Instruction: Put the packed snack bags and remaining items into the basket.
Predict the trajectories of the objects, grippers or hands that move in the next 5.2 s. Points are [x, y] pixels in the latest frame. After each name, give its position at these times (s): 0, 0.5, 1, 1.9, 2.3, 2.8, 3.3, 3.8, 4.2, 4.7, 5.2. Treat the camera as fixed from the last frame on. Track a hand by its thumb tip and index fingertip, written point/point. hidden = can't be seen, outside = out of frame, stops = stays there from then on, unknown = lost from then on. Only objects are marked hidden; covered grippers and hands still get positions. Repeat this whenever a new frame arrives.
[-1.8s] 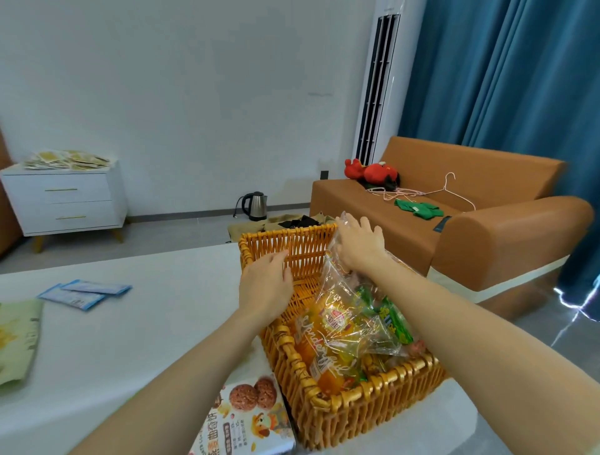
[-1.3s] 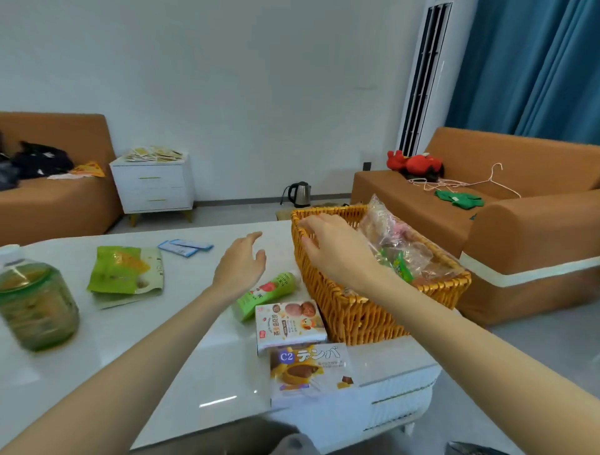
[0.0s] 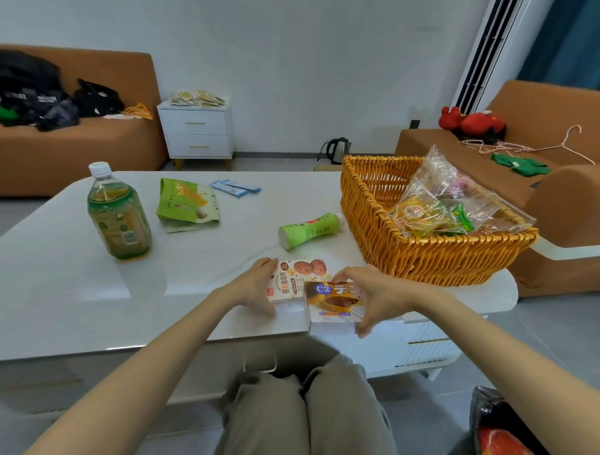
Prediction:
C2 biscuit box: [335, 301] [261, 297] [276, 293] [294, 204] [309, 157] [328, 45] [405, 87] [389, 163] [372, 185] [369, 188] [375, 158]
white cookie box: [298, 279] [275, 331] [279, 328] [303, 154] [319, 125] [338, 29] [434, 82] [391, 154] [365, 180] [366, 182] [370, 156]
left hand: [277, 310]/[274, 255] [220, 296]/[215, 288] [260, 285]/[257, 297] [263, 190]/[249, 153] [293, 157]/[287, 123] [318, 21]/[315, 31] [327, 85]/[322, 92] [368, 145]/[357, 150] [358, 170]/[347, 166] [356, 173]/[345, 170] [336, 157]/[321, 159]
right hand: [353, 332]/[332, 276] [263, 324]/[263, 271] [292, 290]/[303, 295] [323, 208]/[335, 144] [323, 171]/[329, 132] [319, 53]/[333, 47] [403, 68]/[416, 85] [389, 158]/[391, 153] [377, 188]/[365, 170] [377, 192]/[360, 175] [371, 148]/[360, 145]

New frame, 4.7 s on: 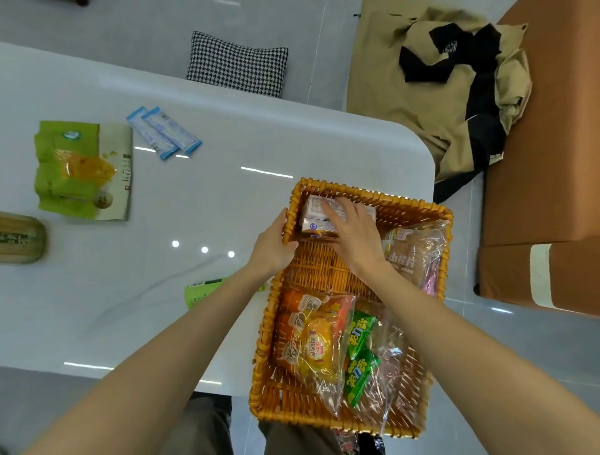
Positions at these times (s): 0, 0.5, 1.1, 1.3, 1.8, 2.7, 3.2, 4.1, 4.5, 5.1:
C2 biscuit box: [330, 227] [329, 233] [345, 229] stops
green and cream snack pouches: [83, 170] [83, 170] [83, 170] [98, 169] [121, 183] [288, 211] [341, 268] [333, 267] [339, 271] [337, 274]
left hand: [299, 234]/[296, 207] [259, 230]/[251, 203] [53, 181]/[31, 154] [57, 160]/[26, 144] [58, 175]/[49, 163] [233, 209]/[255, 107] [316, 261]/[315, 254] [302, 264]/[317, 247] [312, 252]/[342, 239] [308, 265]/[335, 244]
right hand: [335, 242]/[327, 202] [326, 223]/[321, 195] [151, 175]/[145, 157] [111, 173]/[120, 157] [108, 175]/[121, 170] [287, 179]/[284, 171] [374, 273]/[358, 259] [382, 286]/[345, 257] [376, 270]/[349, 248] [347, 307]/[353, 239]

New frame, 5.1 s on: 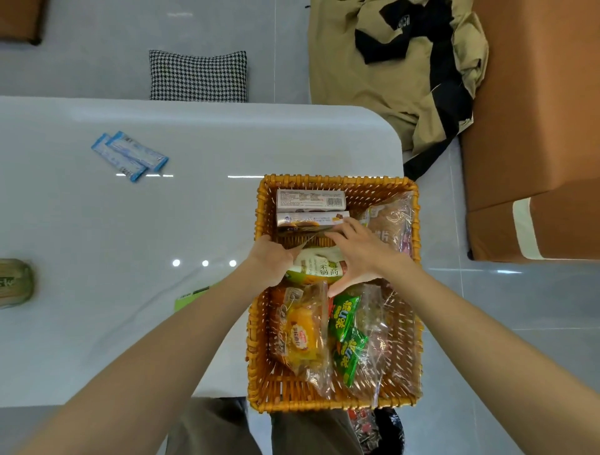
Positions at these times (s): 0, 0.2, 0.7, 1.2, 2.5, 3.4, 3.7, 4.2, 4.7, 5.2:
blue and white sachets: [129, 156] [129, 156] [129, 156] [129, 156] [129, 156] [128, 170] [127, 173] [181, 184] [308, 235] [301, 244]
left hand: [284, 259]/[307, 235] [280, 270]/[295, 244] [281, 267]/[284, 254] [275, 268]/[275, 267] [88, 170]/[78, 146] [107, 162]/[108, 156] [103, 155]/[111, 161] [156, 192]/[154, 170] [285, 231]/[286, 216] [278, 233]/[282, 205]
right hand: [324, 292]/[323, 227] [318, 284]/[327, 231] [326, 252]/[327, 248] [335, 256]/[343, 258] [138, 166]/[135, 141] [164, 193]/[151, 172] [141, 176]/[139, 172] [199, 187]/[197, 176] [324, 234]/[321, 220] [321, 250]/[310, 241]

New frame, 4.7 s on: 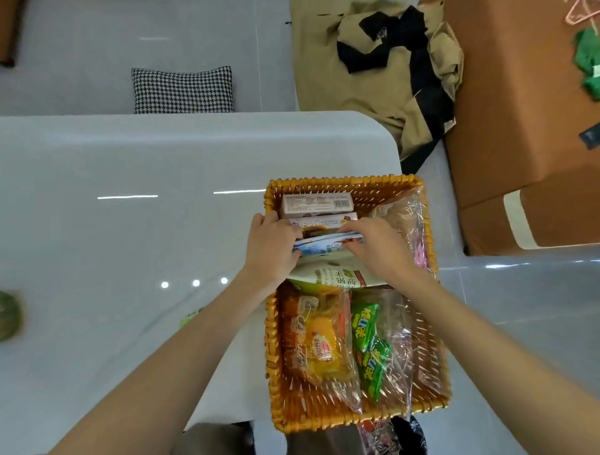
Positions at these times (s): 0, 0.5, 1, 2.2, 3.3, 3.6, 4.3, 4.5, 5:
blue and white sachets: [327, 243] [316, 253] [331, 249] stops
small green drink bottle: [192, 318] [192, 318] [192, 318] [236, 311] [295, 264] [410, 216] [392, 205] [378, 207] [373, 214]
left hand: [305, 241]/[303, 226] [296, 244]/[298, 215] [293, 243]/[277, 208] [172, 329]/[172, 297] [175, 298]/[175, 246] [280, 253]/[285, 220] [338, 233]/[354, 195] [337, 233]/[348, 196] [333, 234]/[340, 198]
right hand: [343, 241]/[338, 228] [338, 258]/[326, 250] [346, 235]/[340, 214] [241, 308]/[238, 292] [265, 266]/[328, 229] [402, 218]/[456, 192] [387, 208]/[409, 179] [375, 211]/[392, 185] [379, 215]/[378, 190]

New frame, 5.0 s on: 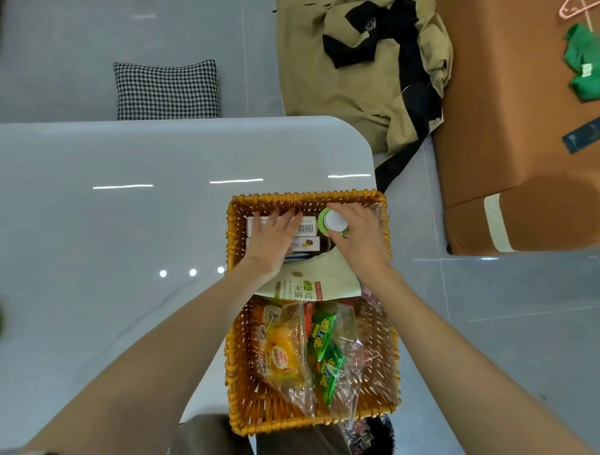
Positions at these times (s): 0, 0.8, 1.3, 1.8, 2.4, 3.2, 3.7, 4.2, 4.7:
left hand: [290, 242]/[298, 207] [71, 317]/[64, 280] outside outside outside outside outside outside outside
right hand: [331, 227]/[332, 201] [155, 280]/[149, 257] outside outside outside outside outside outside outside

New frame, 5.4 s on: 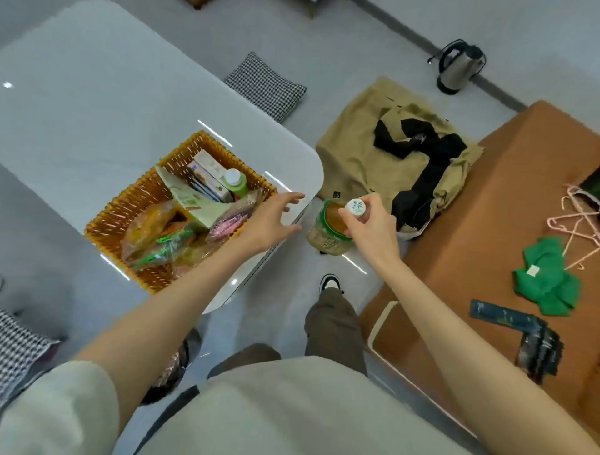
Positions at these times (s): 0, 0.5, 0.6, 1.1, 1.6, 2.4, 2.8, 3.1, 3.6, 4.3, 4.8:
wicker basket: [180, 214] [180, 214] [177, 224] [181, 226] [183, 221] [197, 211] [194, 214] [193, 213] [190, 220] stops
large tea bottle: [336, 226] [309, 162] [300, 160] [275, 162] [273, 166] [276, 155] stops
left hand: [301, 228]/[302, 196] [279, 185]/[272, 168] [276, 185]/[268, 171] [275, 191]/[260, 170] [274, 191]/[258, 169] [170, 262]/[149, 257] [137, 260]/[131, 262] [141, 264]/[134, 261] [111, 326]/[116, 311] outside outside
right hand: [341, 209]/[353, 209] [312, 140]/[319, 136] [301, 140]/[306, 135] [276, 151]/[276, 146] [273, 154]/[269, 148] [265, 222]/[268, 219] [219, 254]/[229, 251] [221, 253]/[227, 249] [191, 320]/[198, 309] [10, 384]/[28, 368] outside/[7, 353]

